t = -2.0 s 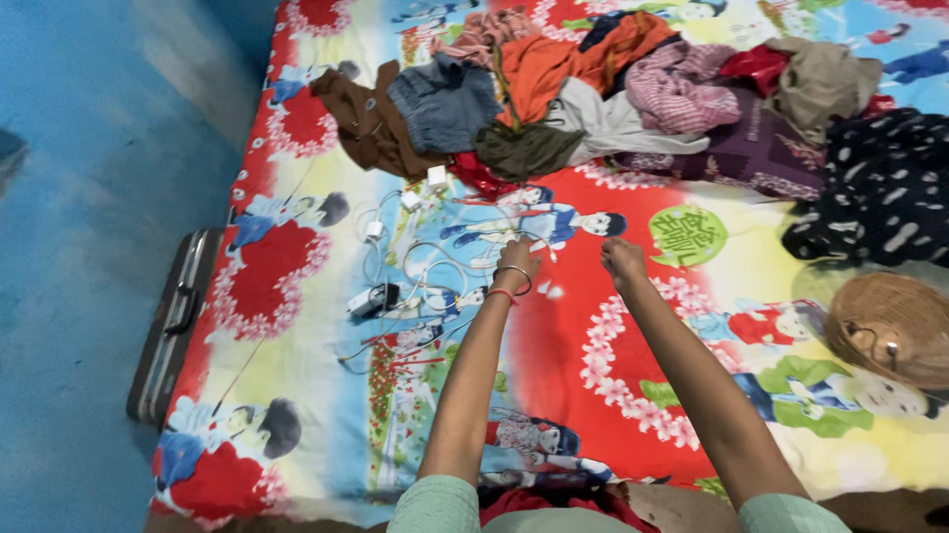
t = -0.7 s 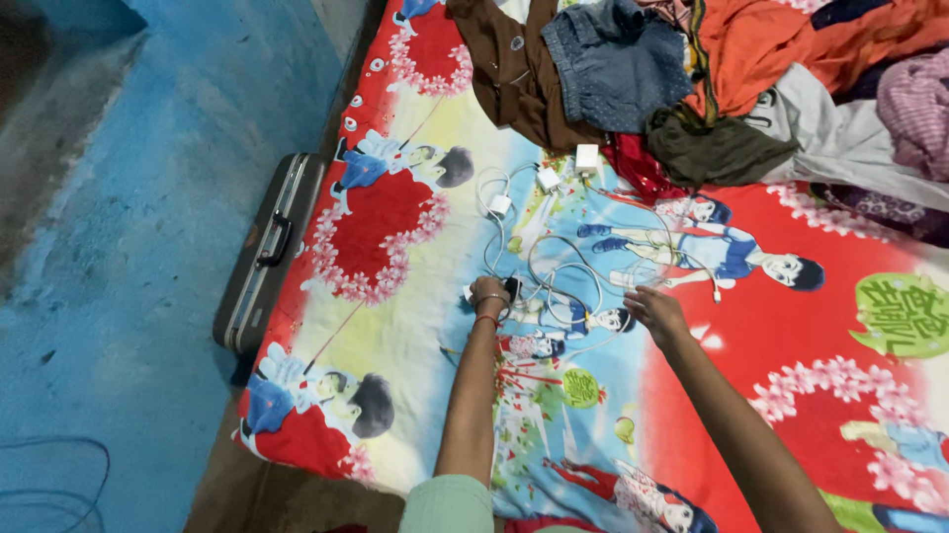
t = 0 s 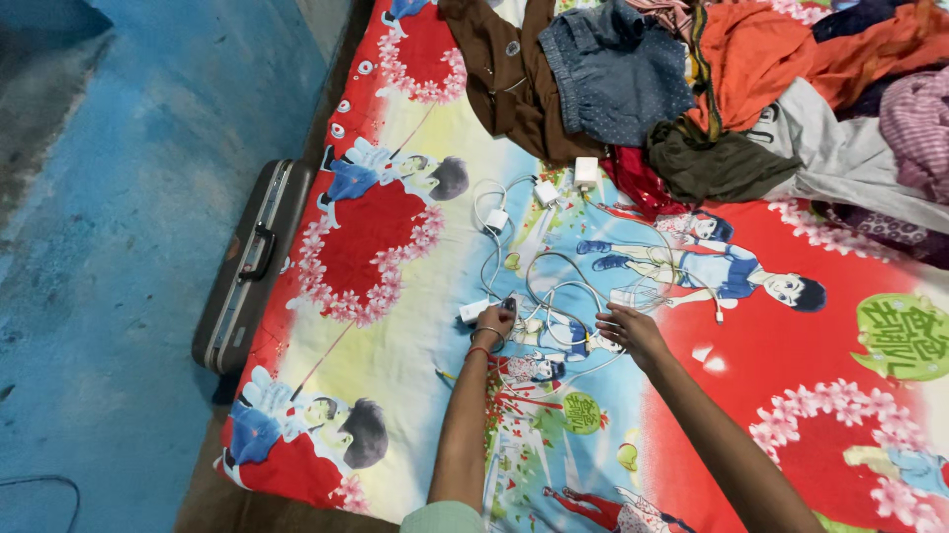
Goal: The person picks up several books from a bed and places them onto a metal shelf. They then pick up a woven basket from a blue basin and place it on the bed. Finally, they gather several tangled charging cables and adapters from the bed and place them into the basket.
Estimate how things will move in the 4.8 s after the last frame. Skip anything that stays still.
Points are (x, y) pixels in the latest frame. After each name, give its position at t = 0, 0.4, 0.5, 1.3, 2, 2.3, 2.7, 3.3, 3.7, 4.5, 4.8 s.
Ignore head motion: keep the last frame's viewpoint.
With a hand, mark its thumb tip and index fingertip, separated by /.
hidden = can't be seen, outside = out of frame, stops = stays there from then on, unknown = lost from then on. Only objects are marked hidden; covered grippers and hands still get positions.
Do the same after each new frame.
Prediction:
black charger with cable: (507, 306) (503, 267) (559, 273) (735, 310) (873, 387) (876, 410) (910, 433) outside outside outside outside
left hand: (515, 315)/(517, 306) (532, 265)/(534, 254) (570, 255)/(573, 242) (726, 314)/(724, 287) (824, 366)/(833, 326) (823, 389)/(860, 358) (853, 411)/(884, 379) (897, 419)/(906, 383) (930, 405)/(923, 365) (927, 340)/(901, 308) (909, 349)/(894, 318)
right hand: (616, 310)/(608, 304) (601, 302)/(595, 288) (593, 296)/(593, 270) (789, 314)/(813, 290) (925, 394)/(904, 357) (932, 404)/(918, 373) outside/(942, 411) outside outside (936, 402)/(918, 399) outside

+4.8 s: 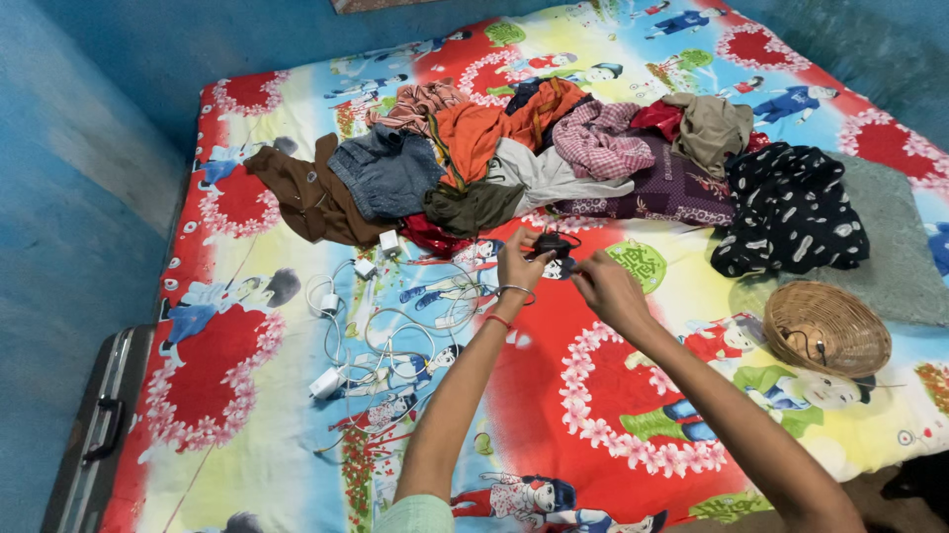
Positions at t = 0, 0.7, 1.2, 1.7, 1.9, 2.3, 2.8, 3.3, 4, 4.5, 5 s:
black charger with cable: (552, 246) (579, 268) (575, 250) (581, 252) (582, 245) (621, 244) (745, 287) (781, 318) (778, 314) (800, 331) (800, 331)
left hand: (555, 254)/(538, 240) (571, 278)/(562, 258) (569, 259)/(561, 247) (574, 260)/(562, 250) (573, 254)/(564, 243) (604, 255)/(594, 241) (689, 299)/(685, 289) (708, 331)/(703, 321) (695, 311)/(689, 302) (637, 288)/(629, 278) (522, 296)/(517, 290)
right hand: (575, 279)/(579, 274) (589, 242)/(585, 235) (595, 243)/(590, 237) (604, 244)/(595, 249) (602, 258)/(596, 238) (626, 255)/(625, 243) (738, 299)/(742, 294) (782, 335)/(787, 332) (757, 318)/(762, 314) (691, 280)/(694, 275) (568, 282)/(567, 275)

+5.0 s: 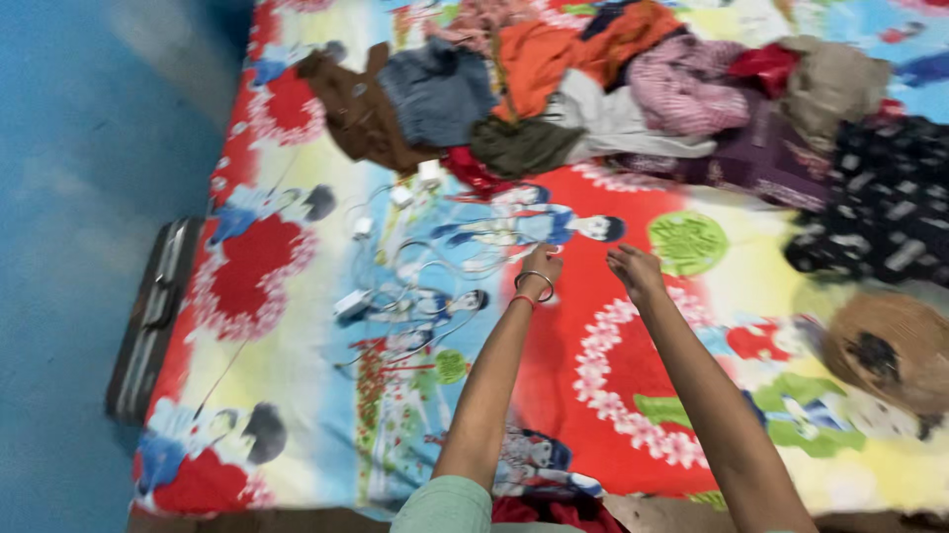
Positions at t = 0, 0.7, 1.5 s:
left hand: (563, 253)/(558, 246) (421, 286)/(414, 280) (428, 286)/(429, 297)
right hand: (615, 247)/(616, 239) (471, 277)/(472, 266) (429, 295)/(432, 299)

